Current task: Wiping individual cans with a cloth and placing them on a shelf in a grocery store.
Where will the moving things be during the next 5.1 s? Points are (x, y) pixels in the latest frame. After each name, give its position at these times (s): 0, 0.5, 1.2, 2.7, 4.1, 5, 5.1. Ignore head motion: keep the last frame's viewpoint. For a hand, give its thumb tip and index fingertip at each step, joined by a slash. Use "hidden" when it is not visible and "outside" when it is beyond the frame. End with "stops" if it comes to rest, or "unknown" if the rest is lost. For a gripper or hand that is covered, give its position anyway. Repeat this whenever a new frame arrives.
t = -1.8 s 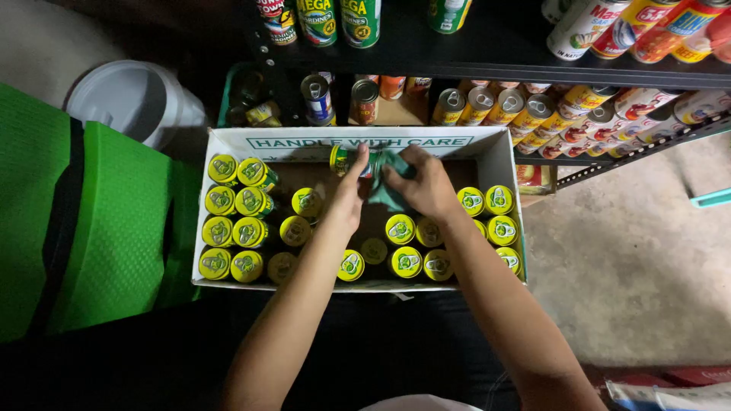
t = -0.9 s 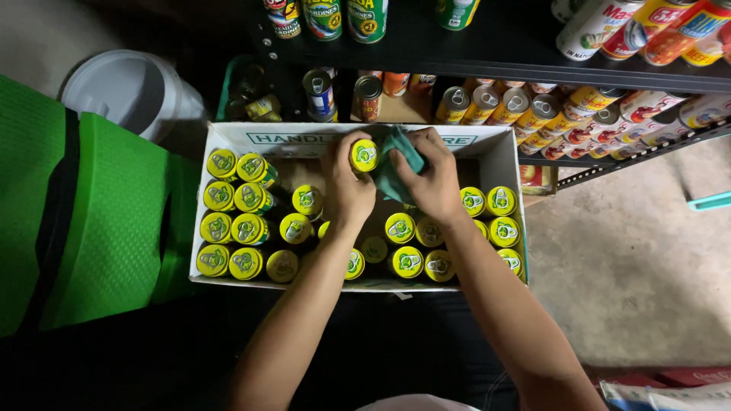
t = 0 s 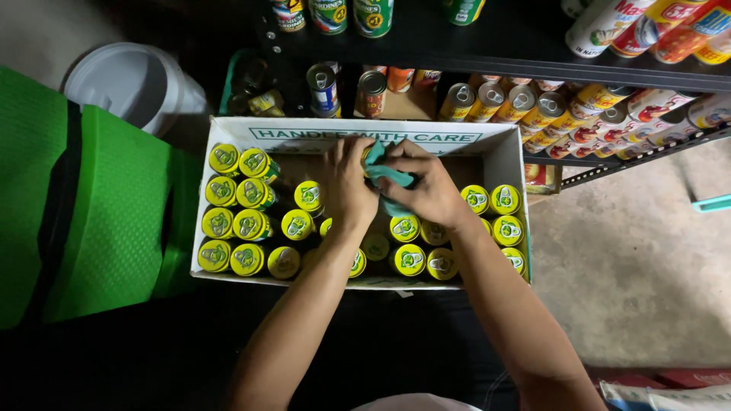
green sardine can with yellow lid: (371, 160) (373, 161) (371, 160) (390, 141) outside outside outside
left hand: (378, 184)/(374, 146) (367, 180)/(375, 142) (374, 174)/(376, 142) (384, 180)/(375, 127) outside (463, 48)/outside (473, 78)/outside
right hand: (378, 185)/(378, 179) (388, 165)/(386, 154) (388, 170)/(384, 163) (389, 169)/(403, 129) outside outside outside

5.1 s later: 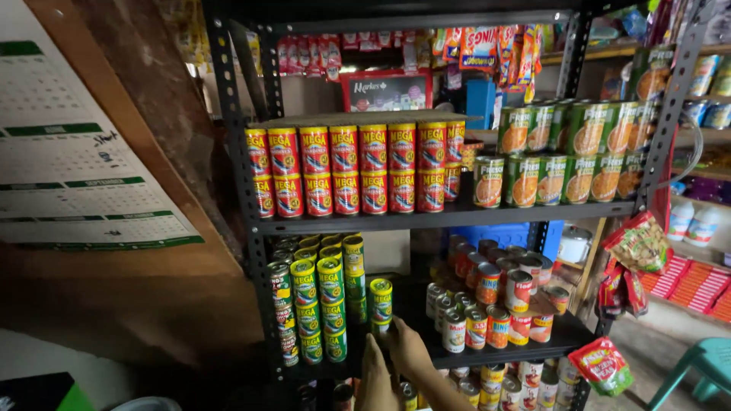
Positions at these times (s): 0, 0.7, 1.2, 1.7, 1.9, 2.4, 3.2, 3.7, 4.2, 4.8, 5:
left hand: (403, 381)/(371, 339) outside outside outside outside outside outside outside outside outside outside
right hand: (382, 337)/(387, 321) outside outside outside outside outside outside outside outside outside outside

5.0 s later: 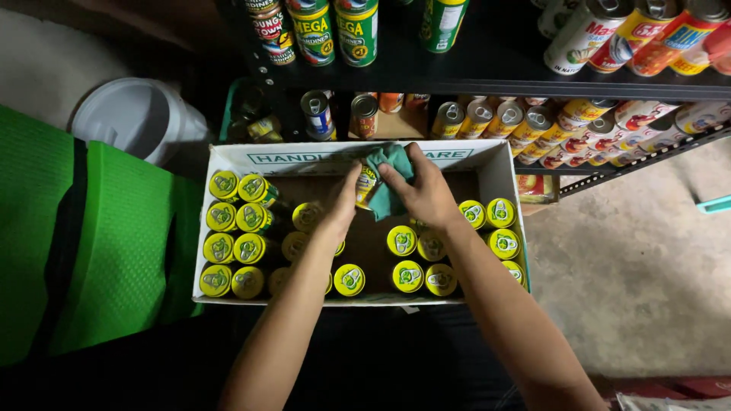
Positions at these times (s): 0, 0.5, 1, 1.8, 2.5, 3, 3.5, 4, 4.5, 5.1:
teal cloth: (389, 177) (379, 185) (375, 203) (387, 177) (388, 180) (385, 187) (378, 211) (388, 192) (384, 203) (388, 199)
green sardine can with yellow lid: (367, 185) (361, 179) (365, 175) (364, 183) (366, 186) (362, 180) (354, 173) stops
left hand: (361, 158)/(360, 170) (356, 151)/(356, 164) (359, 150)/(356, 163) (357, 155)/(354, 168) (364, 150)/(363, 161) (357, 152)/(362, 160) (336, 148)/(340, 156) (355, 150)/(345, 153) (354, 149)/(335, 152) (352, 152)/(335, 158)
right hand: (372, 176)/(395, 175) (370, 187)/(383, 185) (366, 207)/(380, 202) (377, 174)/(394, 176) (374, 179)/(391, 177) (384, 177)/(389, 176) (363, 203)/(379, 202) (377, 194)/(382, 178) (377, 193)/(384, 194) (382, 193)/(394, 192)

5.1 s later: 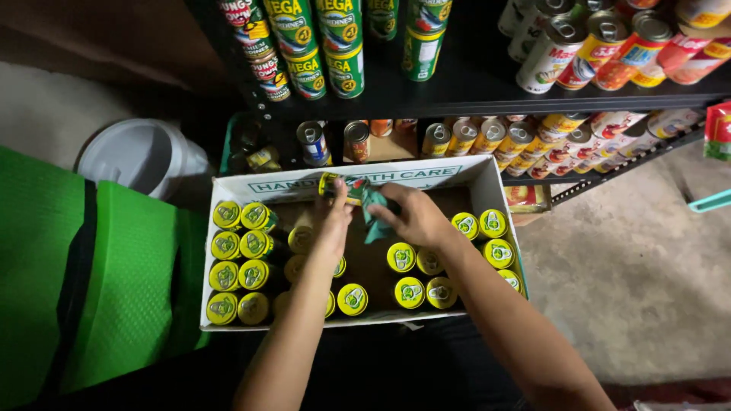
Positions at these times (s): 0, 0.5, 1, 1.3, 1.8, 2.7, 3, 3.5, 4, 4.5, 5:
teal cloth: (377, 212) (379, 209) (375, 210) (370, 213) (373, 214) (373, 206) (368, 209) (371, 204) (390, 203) (388, 223) (388, 223)
green sardine can with yellow lid: (344, 188) (348, 180) (360, 201) (358, 196) (360, 191) (358, 197) (355, 196) (356, 194) (362, 181) (372, 176) (382, 145)
left hand: (340, 171)/(326, 178) (344, 173)/(335, 186) (375, 212)/(361, 193) (368, 218)/(362, 189) (358, 214)/(357, 179) (357, 215)/(359, 183) (359, 213)/(358, 184) (359, 206)/(355, 178) (379, 191)/(349, 168) (370, 190)/(356, 166) (382, 167)/(362, 119)
right hand: (370, 207)/(381, 206) (373, 204)/(382, 206) (374, 212)/(375, 209) (368, 215)/(368, 214) (373, 213)/(373, 214) (373, 207)/(375, 202) (369, 210)/(370, 205) (376, 213)/(374, 203) (374, 217)/(370, 170) (368, 211)/(384, 163) (378, 181)/(397, 154)

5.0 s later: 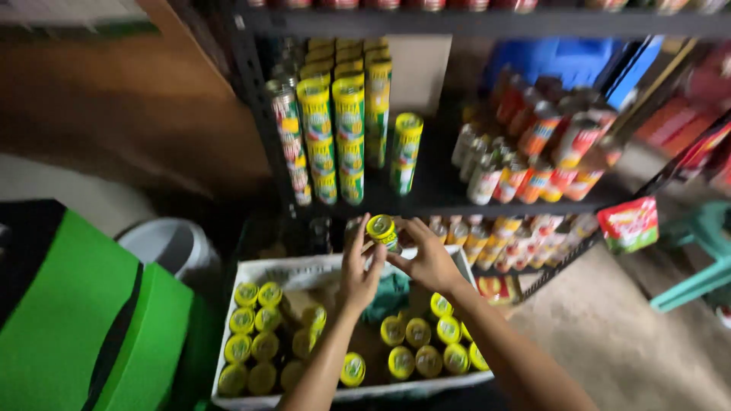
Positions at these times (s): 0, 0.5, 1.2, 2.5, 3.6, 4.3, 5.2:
teal cloth: (388, 297) (388, 297) (388, 297) (388, 297) (369, 303) (387, 275) (378, 293)
green sardine can with yellow lid: (407, 137) (405, 142) (403, 157) (384, 167) stops
green sardine can with yellow lid: (383, 233) (413, 89) (406, 110) (387, 109) hidden hidden hidden
green sardine can with yellow lid: (315, 319) (315, 319) (315, 319) (315, 319) (354, 279) (368, 290) (365, 283)
green sardine can with yellow lid: (402, 176) (402, 178) (401, 190) (381, 184) stops
left hand: (384, 246)/(369, 215) (421, 173)/(395, 134) (414, 194)/(390, 146) (386, 278)/(391, 271) (356, 273)/(338, 267) (359, 263)/(365, 268) (360, 264)/(353, 273)
right hand: (380, 257)/(394, 238) (396, 118)/(425, 101) (395, 149)/(416, 112) (405, 207)/(411, 198) (367, 293)/(373, 277) (376, 273)/(384, 259) (362, 299)/(375, 281)

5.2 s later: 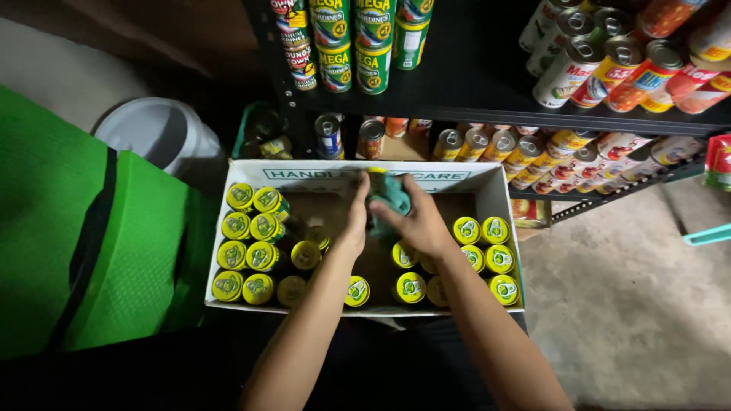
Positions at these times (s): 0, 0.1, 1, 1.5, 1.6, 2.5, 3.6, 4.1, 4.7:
teal cloth: (389, 201) (402, 191) (390, 207) (392, 208) (390, 210) (389, 208) (394, 191) (394, 197) (394, 186)
green sardine can with yellow lid: (376, 186) (378, 193) (375, 186) (378, 183) (377, 184) (372, 187) (359, 179) (362, 175) (371, 185)
left hand: (371, 163)/(363, 171) (375, 166)/(371, 175) (374, 173)/(367, 172) (378, 168)/(370, 170) (378, 171)/(370, 171) (372, 164)/(364, 173) (350, 167)/(356, 176) (348, 164)/(352, 169) (389, 190)/(380, 168)
right hand: (369, 207)/(387, 186) (378, 189)/(399, 174) (367, 211)/(385, 192) (369, 211)/(391, 187) (363, 217)/(379, 194) (366, 215)/(383, 192) (390, 199)/(390, 194) (386, 201)/(389, 199) (388, 195)/(389, 188)

